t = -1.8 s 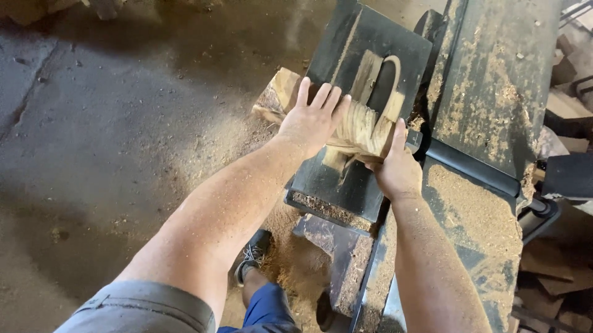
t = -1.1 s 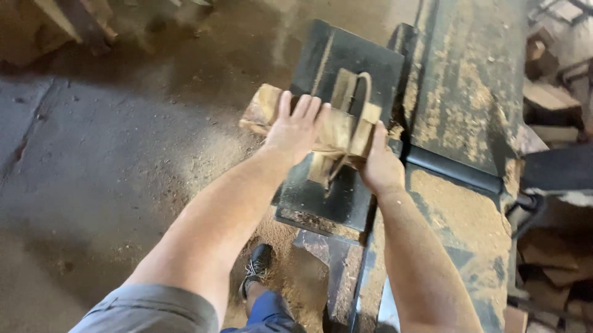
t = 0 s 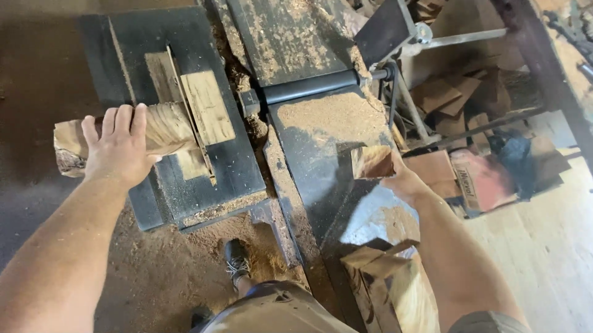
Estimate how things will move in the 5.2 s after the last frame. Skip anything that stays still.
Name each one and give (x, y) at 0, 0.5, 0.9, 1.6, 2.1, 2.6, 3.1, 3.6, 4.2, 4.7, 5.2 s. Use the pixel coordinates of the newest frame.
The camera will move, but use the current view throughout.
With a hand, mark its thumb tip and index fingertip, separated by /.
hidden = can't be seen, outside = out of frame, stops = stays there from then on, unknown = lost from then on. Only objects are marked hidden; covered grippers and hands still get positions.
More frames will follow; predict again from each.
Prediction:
long wooden block: (125, 137) (123, 160) (125, 162) (125, 162) (156, 214) (177, 213) (189, 193) (190, 183) (188, 185) (188, 192) (182, 188)
small cut wood block: (372, 162) (370, 155) (358, 170) (383, 160) stops
left hand: (155, 160)/(141, 104) (151, 184)/(140, 130) (156, 188)/(141, 131) (154, 185)/(138, 133) (182, 236)/(171, 187) (182, 239)/(159, 190) (190, 208)/(173, 170) (192, 208)/(173, 162) (195, 210)/(174, 163) (187, 219)/(174, 177) (172, 208)/(171, 172)
right hand: (383, 183)/(394, 149) (362, 167)/(392, 136) (388, 159)/(386, 151) (391, 160)/(392, 149) (342, 175)/(337, 166) (260, 197)/(254, 179) (245, 196)/(244, 179) (246, 189)/(244, 171) (244, 192)/(244, 174) (236, 204)/(233, 159) (229, 198)/(229, 155)

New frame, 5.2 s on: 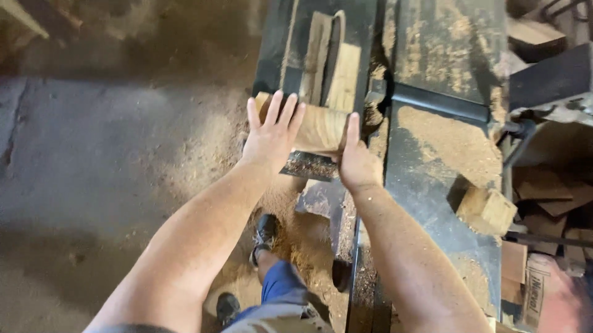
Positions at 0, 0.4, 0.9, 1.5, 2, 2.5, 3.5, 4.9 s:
long wooden block: (302, 125) (303, 118) (303, 111) (302, 107) (300, 104) (301, 99) (288, 77) (292, 68)
small cut wood block: hidden hidden hidden hidden hidden hidden (343, 83) (361, 148)
left hand: (285, 138)/(303, 106) (286, 128)/(306, 99) (287, 121)/(304, 92) (289, 114)/(305, 85) (286, 124)/(305, 79) (294, 98)/(304, 74) (300, 78)/(310, 55) (286, 96)/(310, 54)
right hand: (334, 156)/(357, 117) (339, 152)/(358, 109) (338, 146)/(357, 102) (336, 140)/(357, 94) (342, 133)/(359, 90) (335, 131)/(357, 84) (335, 112)/(358, 65) (354, 173)/(375, 128)

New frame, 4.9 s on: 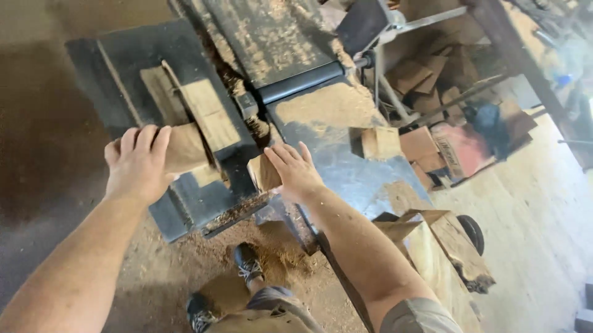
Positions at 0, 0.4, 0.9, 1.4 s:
long wooden block: (161, 153) (162, 150) (173, 194) (222, 196)
small cut wood block: (267, 172) (346, 149) (356, 149) (356, 149)
left hand: (175, 176)/(168, 130) (178, 176)/(170, 128) (188, 214)/(174, 171) (235, 223)/(204, 181)
right hand: (276, 194)/(266, 150) (351, 165)/(346, 134) (284, 189)/(275, 172) (265, 204)/(255, 178)

